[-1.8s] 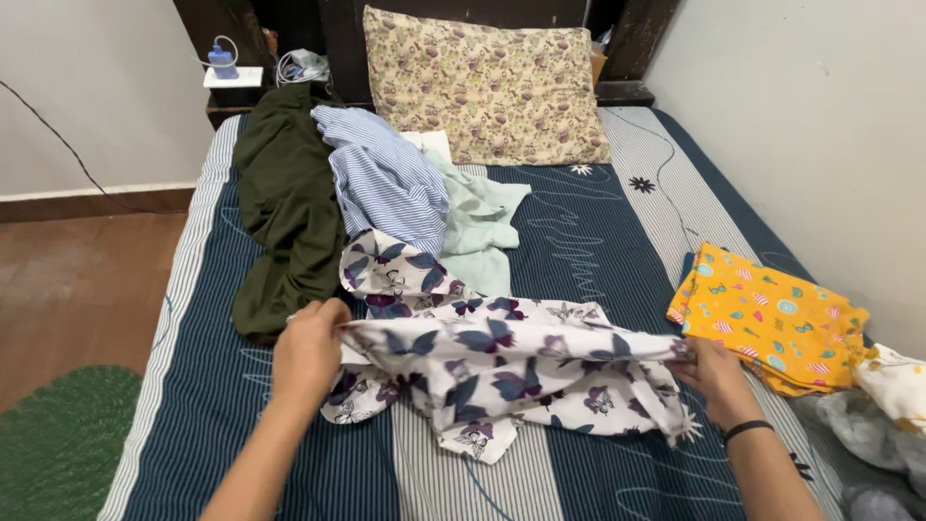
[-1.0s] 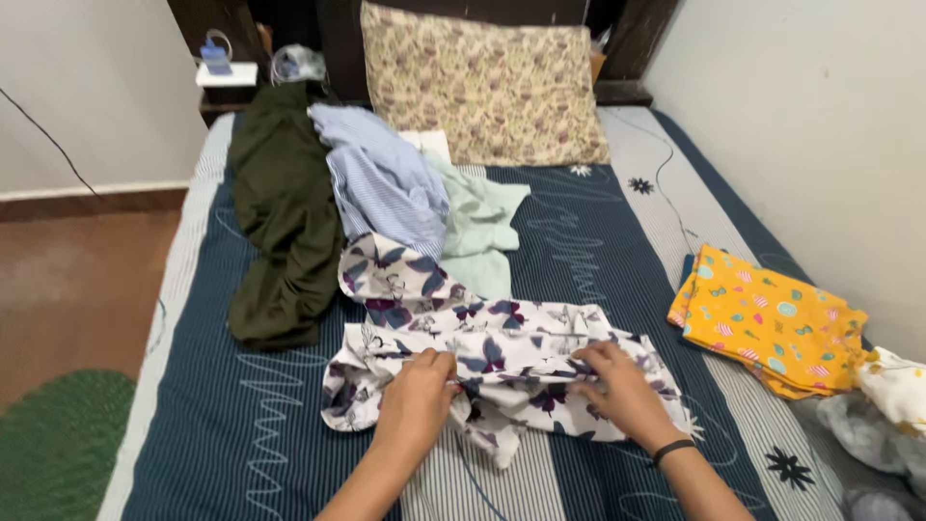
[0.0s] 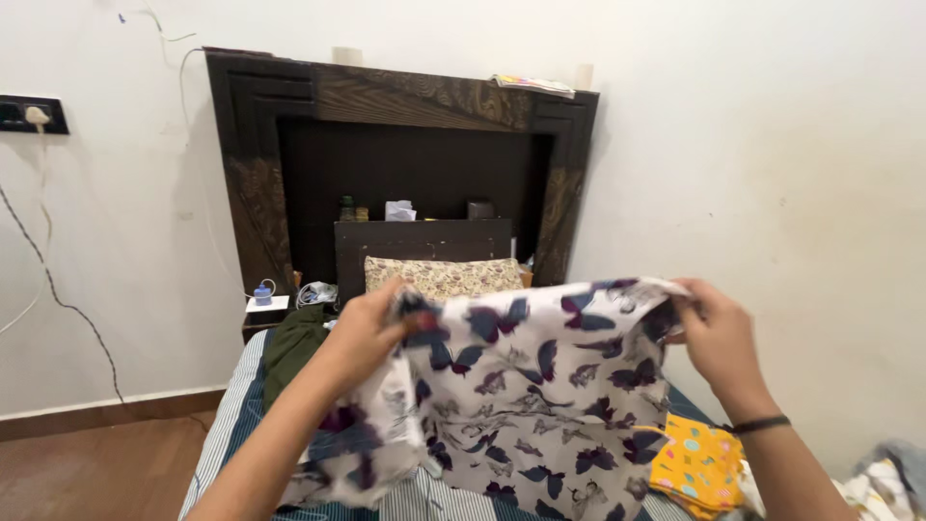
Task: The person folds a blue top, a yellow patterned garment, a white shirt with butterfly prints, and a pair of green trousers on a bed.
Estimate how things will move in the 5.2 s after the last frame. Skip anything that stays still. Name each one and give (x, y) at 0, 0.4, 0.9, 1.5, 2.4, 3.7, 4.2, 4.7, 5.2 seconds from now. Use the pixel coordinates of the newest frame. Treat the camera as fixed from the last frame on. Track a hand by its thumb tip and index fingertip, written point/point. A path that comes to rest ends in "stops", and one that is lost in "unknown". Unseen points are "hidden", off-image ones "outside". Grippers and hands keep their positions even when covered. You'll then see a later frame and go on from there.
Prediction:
white butterfly-print shirt: (514, 398) (520, 414) (532, 391) (530, 393) (503, 481) (499, 469) (498, 496) (496, 500) (495, 478)
left hand: (413, 320)/(402, 309) (384, 342)/(382, 320) (402, 302)/(410, 281) (384, 419)/(408, 402) (429, 438)/(423, 432) (414, 396)/(420, 397) (396, 458)/(404, 452) (405, 441)/(404, 437) (416, 448)/(415, 439)
right hand: (681, 296)/(668, 288) (700, 295)/(687, 293) (681, 302)/(674, 301) (704, 391)/(687, 389) (606, 476)/(605, 472) (619, 408)/(616, 403) (621, 511)/(627, 513) (611, 466)/(609, 458) (465, 416)/(484, 413)

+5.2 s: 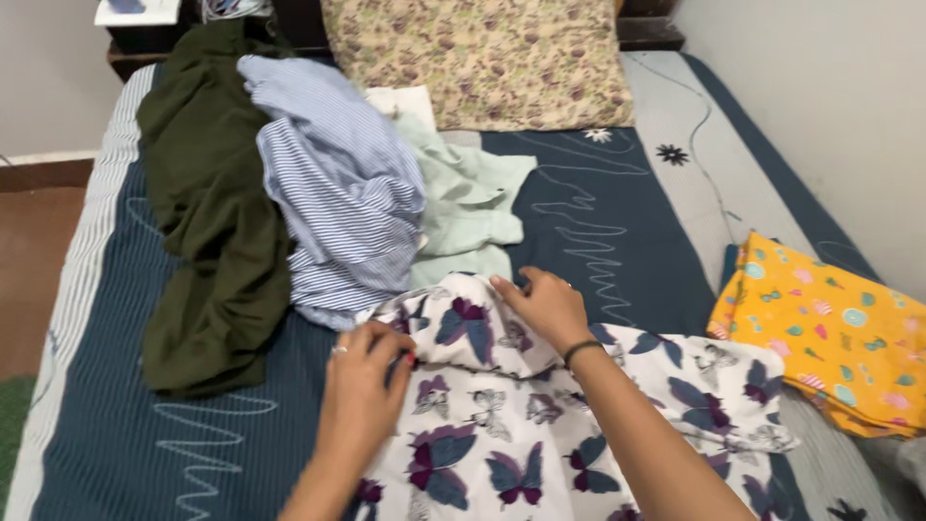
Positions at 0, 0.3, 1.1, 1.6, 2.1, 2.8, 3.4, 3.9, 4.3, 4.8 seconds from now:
white butterfly-print shirt: (543, 405) (534, 418) (549, 427) (552, 433) (547, 437) (558, 447) (552, 452) (553, 468) (548, 490) (538, 478)
left hand: (408, 361)/(406, 345) (399, 368)/(398, 354) (418, 402)/(428, 386) (489, 478)/(502, 464) (444, 471)/(476, 401) (423, 462)/(461, 462) (451, 440)/(457, 402) (414, 417)/(431, 389) outside outside
right hand: (493, 285)/(523, 277) (523, 287)/(524, 278) (485, 445)/(482, 419) (497, 489)/(493, 433) outside outside (603, 407)/(593, 409) (615, 432)/(619, 411) outside outside

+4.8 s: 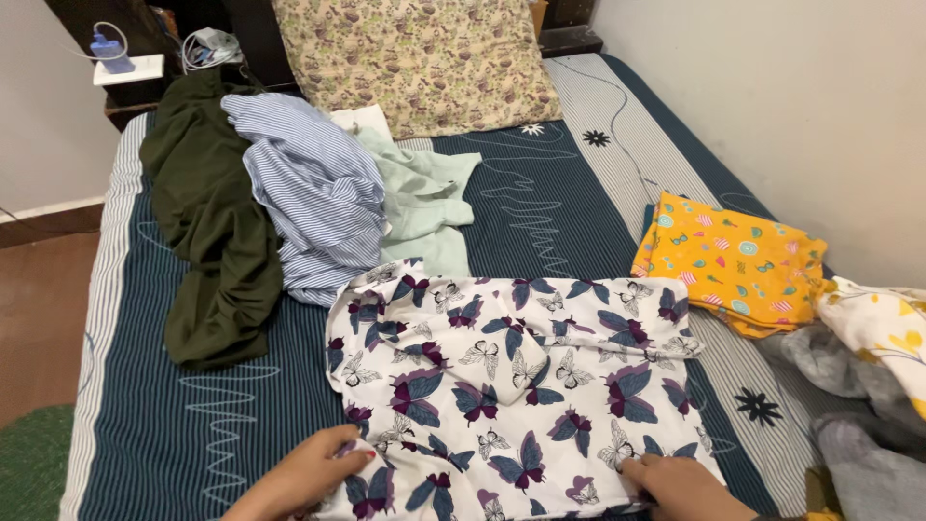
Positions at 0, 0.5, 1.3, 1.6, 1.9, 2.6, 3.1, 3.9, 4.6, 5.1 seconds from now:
white butterfly-print shirt: (509, 398) (511, 357) (529, 342) (515, 338) (514, 343) (528, 347) (528, 351) (518, 343) (520, 341) (505, 354)
left hand: (368, 457)/(362, 462) (367, 329)/(372, 311) (395, 307)/(398, 287) (405, 330)/(428, 337) (394, 345)/(420, 356) (406, 367)/(416, 357) (407, 368)/(413, 357) (433, 391)/(421, 382) (392, 346)/(369, 307) (512, 365)/(500, 318)
right hand: (660, 506)/(628, 475) (657, 370)/(652, 356) (421, 346)/(431, 291) (451, 283)/(426, 259) (439, 286)/(422, 277) (465, 349)/(476, 365) (501, 311)/(497, 317) (487, 314)/(468, 288) (489, 349)/(493, 322) (670, 330)/(696, 337)

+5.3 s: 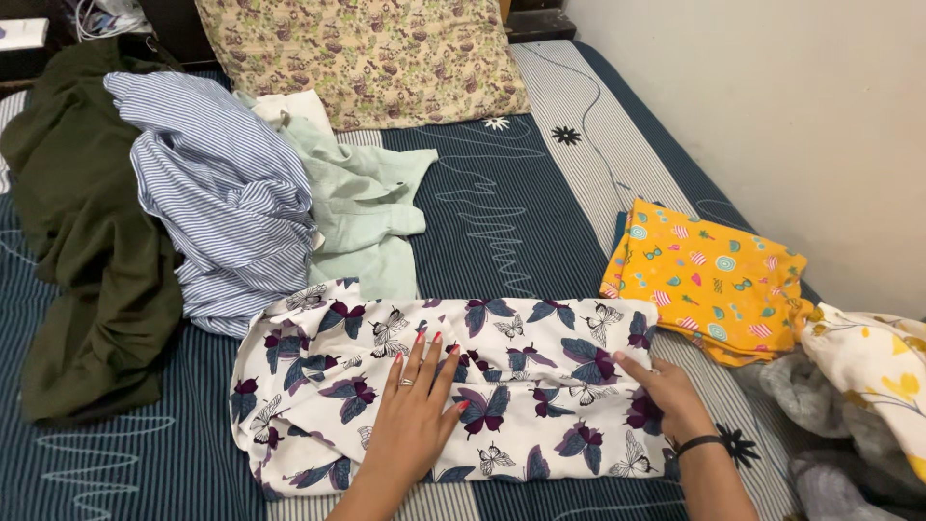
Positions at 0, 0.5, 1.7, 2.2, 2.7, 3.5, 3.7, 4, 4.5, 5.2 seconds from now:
white butterfly-print shirt: (456, 388) (447, 391) (406, 389) (370, 374) (379, 381) (391, 371) (418, 418) (474, 407) (600, 373) (706, 280)
left hand: (464, 406)/(452, 350) (457, 401)/(444, 348) (452, 409)/(445, 360) (258, 376)/(250, 349) (262, 378)/(254, 349) (326, 390)/(388, 367) (333, 395)/(411, 370) (338, 374)/(442, 354) (556, 347)/(551, 331) (596, 308)/(592, 258)
right hand: (620, 357)/(630, 364) (558, 344)/(572, 315) (515, 356)/(524, 354) (310, 374)/(324, 344) (418, 349)/(457, 337) (405, 468)/(376, 402) (478, 458)/(474, 399) (592, 397)/(553, 391) (676, 355)/(682, 324) (723, 304)/(734, 276)

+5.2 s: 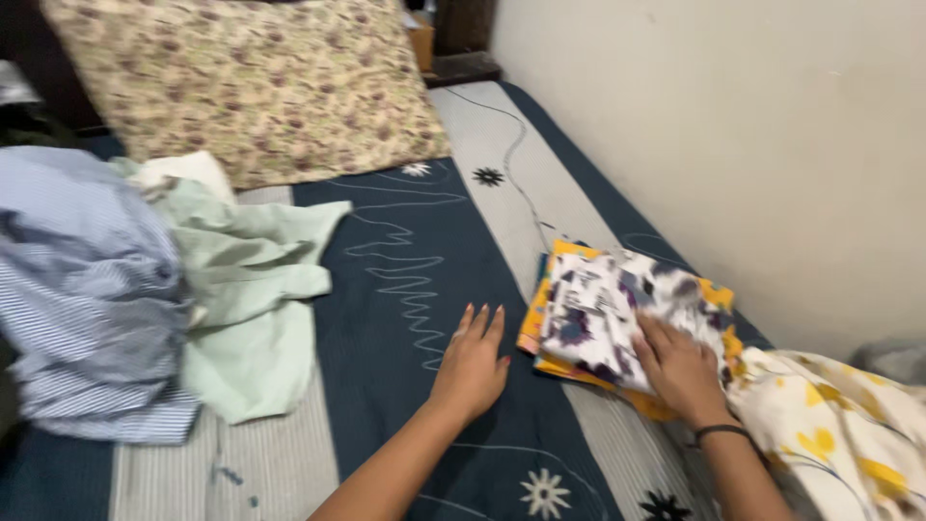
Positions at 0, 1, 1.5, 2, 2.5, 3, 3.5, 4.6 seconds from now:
white butterfly-print shirt: (629, 316) (637, 281) stops
dark green trousers: (22, 127) (22, 127) outside outside outside outside outside outside
left hand: (504, 361)/(496, 308) outside outside outside outside outside outside unknown
right hand: (641, 342)/(651, 312) (28, 437)/(51, 380) (62, 414)/(58, 375) outside outside (345, 453)/(343, 427) outside unknown

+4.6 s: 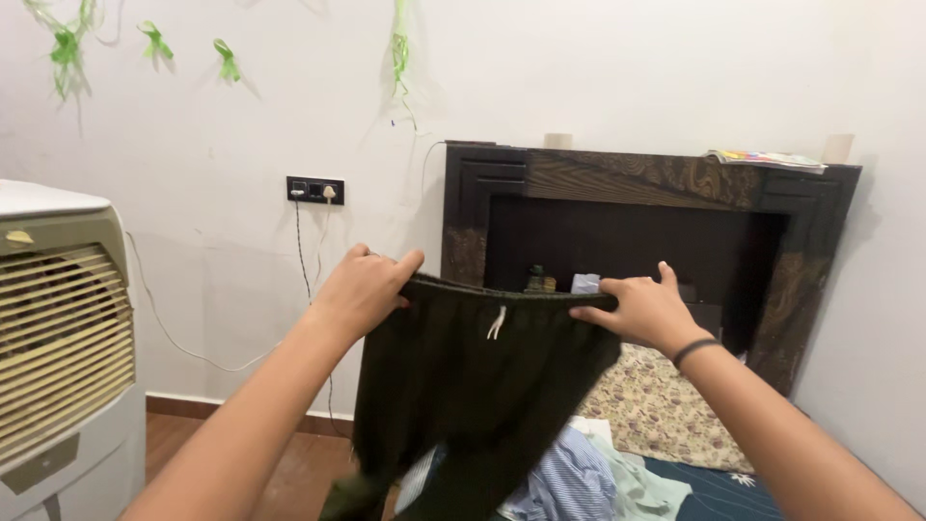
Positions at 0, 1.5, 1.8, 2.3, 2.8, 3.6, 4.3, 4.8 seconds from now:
dark green trousers: (470, 391) outside outside outside outside outside outside outside
left hand: (404, 301)/(405, 269) (569, 398)/(563, 377) (594, 402)/(585, 379) (648, 442)/(629, 423) outside/(766, 508) outside (592, 502)/outside (574, 476)/(581, 496)
right hand: (580, 314)/(603, 298) outside/(700, 471) outside/(654, 481) (723, 489)/(695, 421) (696, 472)/(695, 439) outside/(886, 465) outside outside

